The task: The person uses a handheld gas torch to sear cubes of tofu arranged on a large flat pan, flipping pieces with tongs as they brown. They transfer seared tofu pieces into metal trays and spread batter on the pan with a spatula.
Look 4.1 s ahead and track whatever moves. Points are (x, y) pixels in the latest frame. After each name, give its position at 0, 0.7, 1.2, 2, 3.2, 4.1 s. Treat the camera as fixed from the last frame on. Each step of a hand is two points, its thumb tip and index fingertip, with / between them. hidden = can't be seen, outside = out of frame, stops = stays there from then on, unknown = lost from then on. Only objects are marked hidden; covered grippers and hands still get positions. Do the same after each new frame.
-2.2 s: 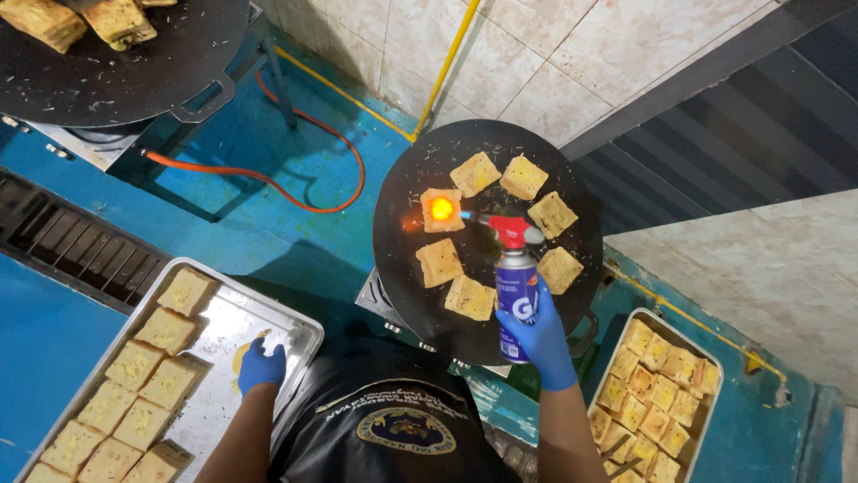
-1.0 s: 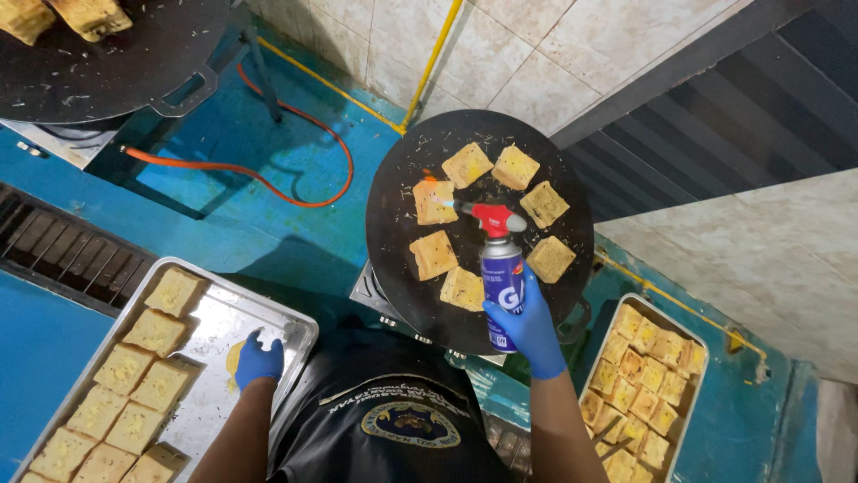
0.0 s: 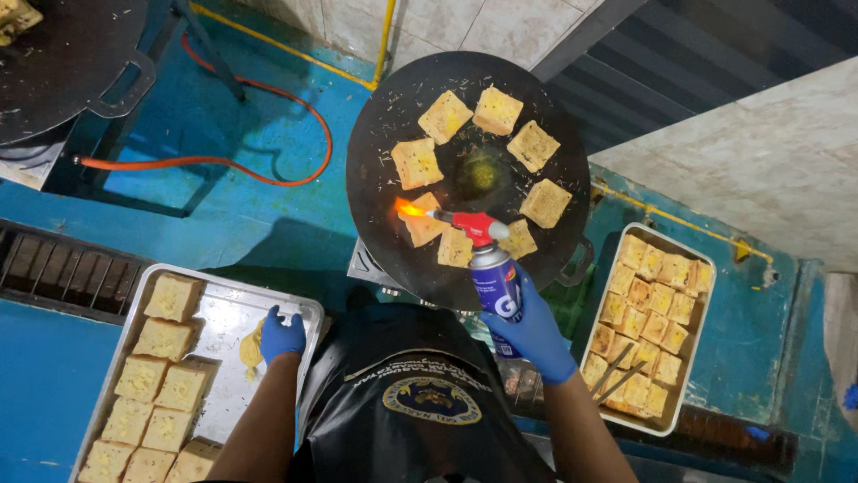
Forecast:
gas torch with red head and blue canister: (492, 275) (497, 284) (503, 301) (508, 294) (508, 300) (475, 333)
left hand: (300, 309)/(276, 301) (301, 307)/(278, 297) (300, 308)/(276, 298) (299, 312)/(274, 302) (301, 308)/(278, 295) (319, 313)/(317, 321)
right hand: (484, 317)/(509, 264) (487, 327)/(515, 274) (493, 344)/(522, 288) (499, 334)/(527, 283) (495, 342)/(527, 291) (463, 374)/(499, 317)

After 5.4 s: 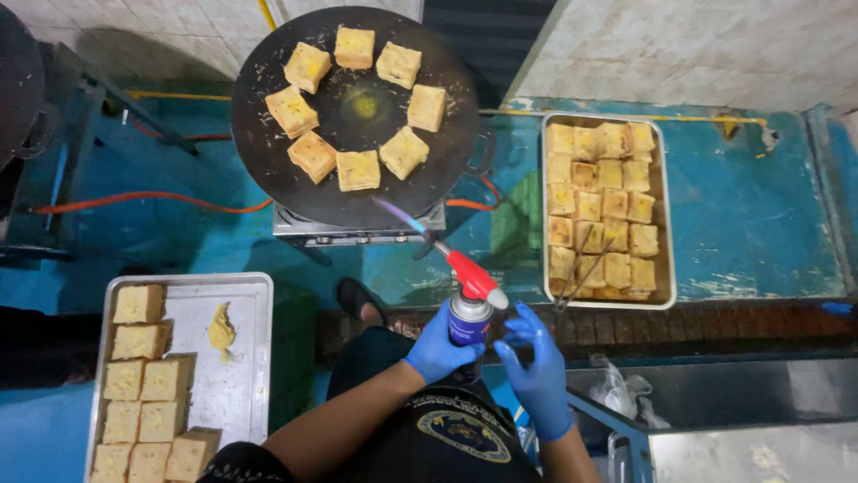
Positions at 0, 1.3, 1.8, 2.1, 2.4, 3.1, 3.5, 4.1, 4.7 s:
gas torch with red head and blue canister: (471, 311) (514, 414) outside outside outside outside hidden hidden hidden
metal tongs: (582, 267) hidden hidden hidden hidden (558, 289) (562, 289) (557, 269) (464, 251)
left hand: (480, 348)/(473, 305) (490, 431)/(530, 402) (424, 334)/(443, 298) (352, 303)/(338, 285) (344, 319)/(328, 300) (278, 347)/(265, 338) (350, 339)/(333, 327) (384, 281)/(378, 274) (409, 214)/(408, 188)
right hand: (498, 344)/(519, 306) (544, 448)/(551, 446) outside outside outside (528, 308)/(559, 306) (535, 311)/(575, 306) (553, 304)/(555, 305) (484, 279)/(489, 291)

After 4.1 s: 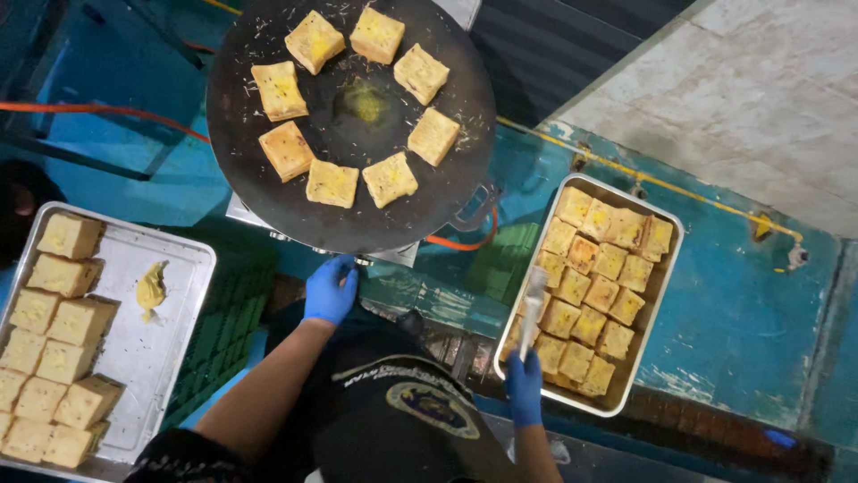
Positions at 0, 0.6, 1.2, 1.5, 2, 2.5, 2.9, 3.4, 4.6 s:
metal tongs: (531, 315) (446, 268) (431, 266) (439, 293) (565, 293) (580, 260) (584, 265) (557, 260) (457, 234)
tofu cube with dark specks: (390, 178) (390, 178) (404, 180) (448, 206) (598, 235) (590, 222) (600, 223) stops
left hand: (355, 270)/(351, 260) (403, 211)/(412, 183) (408, 219)/(418, 201) (416, 240)/(424, 215) (429, 282)/(439, 250) (408, 291)/(410, 257) (427, 292)/(431, 260) (423, 295)/(428, 263) (399, 188)/(394, 163)
right hand: (514, 347)/(516, 347) (453, 303)/(455, 314) (430, 301)/(427, 304) (437, 332)/(433, 330) (566, 320)/(565, 324) (587, 281)/(596, 286) (590, 296)/(598, 297) (546, 285)/(565, 285) (473, 266)/(469, 270)

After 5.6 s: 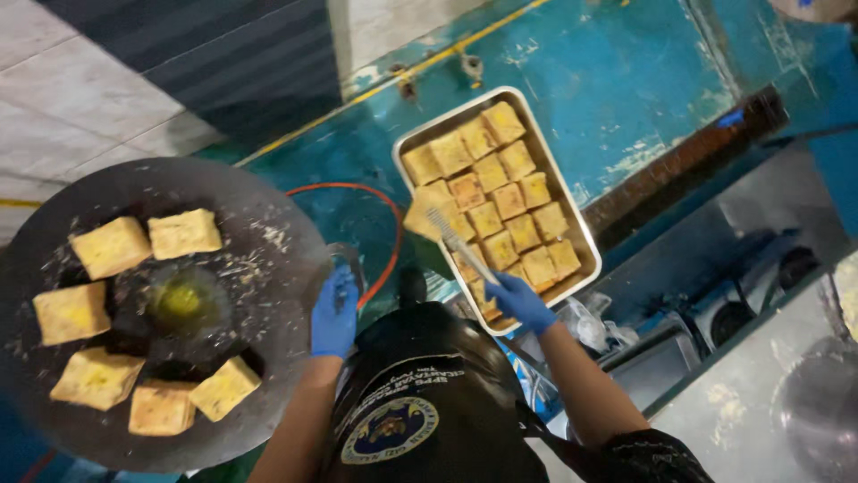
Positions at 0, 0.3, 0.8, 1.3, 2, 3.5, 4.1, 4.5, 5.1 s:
metal tongs: (464, 250) (515, 224) (496, 204) (515, 205) (505, 209) (290, 180) (278, 195) (385, 205) (487, 213)
golden tofu cube: (432, 212) (506, 170) (522, 154) (519, 154) stops
golden tofu cube: (184, 233) (184, 233) (184, 233) (184, 233) (184, 233) (184, 233) (175, 232) (315, 188) (487, 178)
left hand: (353, 288)/(345, 269) (374, 297)/(365, 275) (366, 308)/(355, 285) (368, 319)/(357, 295) (385, 311)/(374, 288) (356, 331)/(336, 319) (356, 334)/(335, 321) (369, 333)/(355, 314) (384, 325)/(377, 303)
right hand: (483, 282)/(479, 281) (523, 248)/(517, 263) (494, 206)/(477, 220) (516, 219)/(508, 228) (509, 226)/(502, 236) (320, 182)/(324, 186) (305, 198)/(307, 202) (416, 225)/(408, 221) (497, 235)/(491, 240)

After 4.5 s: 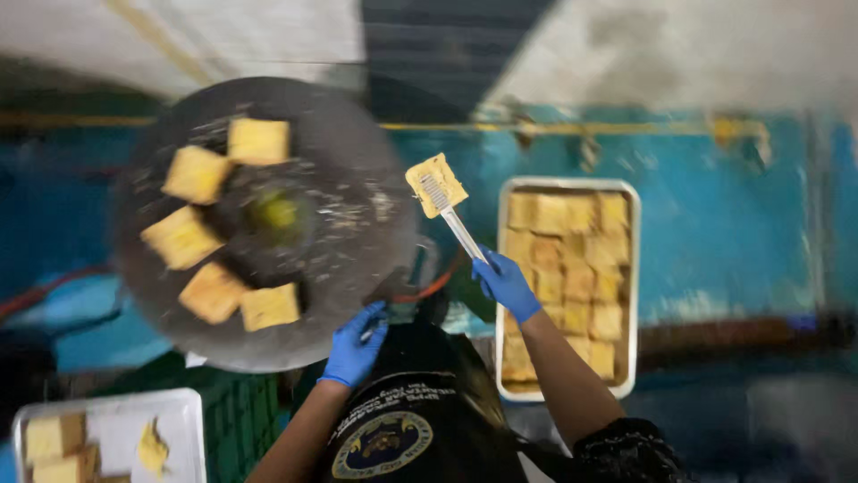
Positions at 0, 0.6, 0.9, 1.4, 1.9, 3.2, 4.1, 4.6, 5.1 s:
metal tongs: (459, 228) (539, 283) (535, 279) (542, 293) (518, 280) (347, 148) (510, 308) (505, 295) (523, 293)
golden tofu cube: (436, 185) (576, 255) stops
golden tofu cube: (257, 141) (257, 141) (257, 141) (257, 141) (257, 141) (251, 135) (535, 260) (539, 252) (541, 251)
left hand: (384, 329)/(381, 306) (401, 330)/(404, 307) (401, 332)/(404, 308) (419, 331)/(423, 307) (419, 323)/(419, 305) (378, 332)/(371, 315) (395, 340)/(399, 320) (393, 344)/(398, 323) (418, 339)/(421, 321)
right hand: (476, 260)/(469, 252) (539, 308)/(530, 309) (535, 301)/(532, 300) (542, 314)/(534, 318) (520, 320)/(513, 327) (374, 161)/(374, 167) (510, 339)/(500, 346) (502, 320)/(493, 322) (521, 318)/(511, 325)

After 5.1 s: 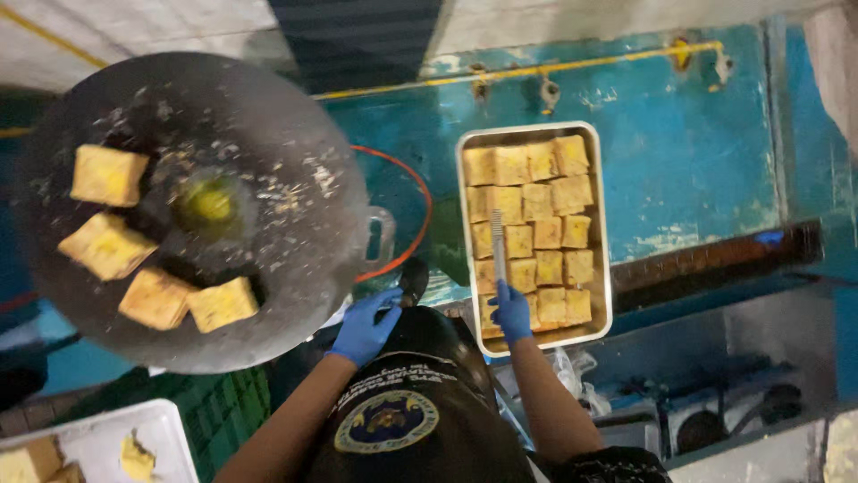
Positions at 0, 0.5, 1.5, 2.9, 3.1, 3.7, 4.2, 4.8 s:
metal tongs: (499, 250) (431, 245) (355, 264) (497, 283) (490, 279) (545, 273) (317, 183) (277, 163)
golden tofu cube: (221, 305) (221, 305) (225, 300) (515, 243) (514, 241) stops
left hand: (397, 311)/(398, 293) (347, 282)/(345, 277) (278, 283)/(264, 271) (378, 300)/(381, 278) (371, 305)/(374, 283) (407, 290)/(407, 273) (338, 275)/(336, 262) (313, 308)/(311, 295)
right hand: (499, 275)/(491, 282) (460, 278)/(461, 292) (388, 271)/(384, 264) (498, 309)/(495, 320) (492, 303)/(486, 310) (560, 317)/(556, 295) (353, 206)/(356, 213) (297, 179)/(298, 186)

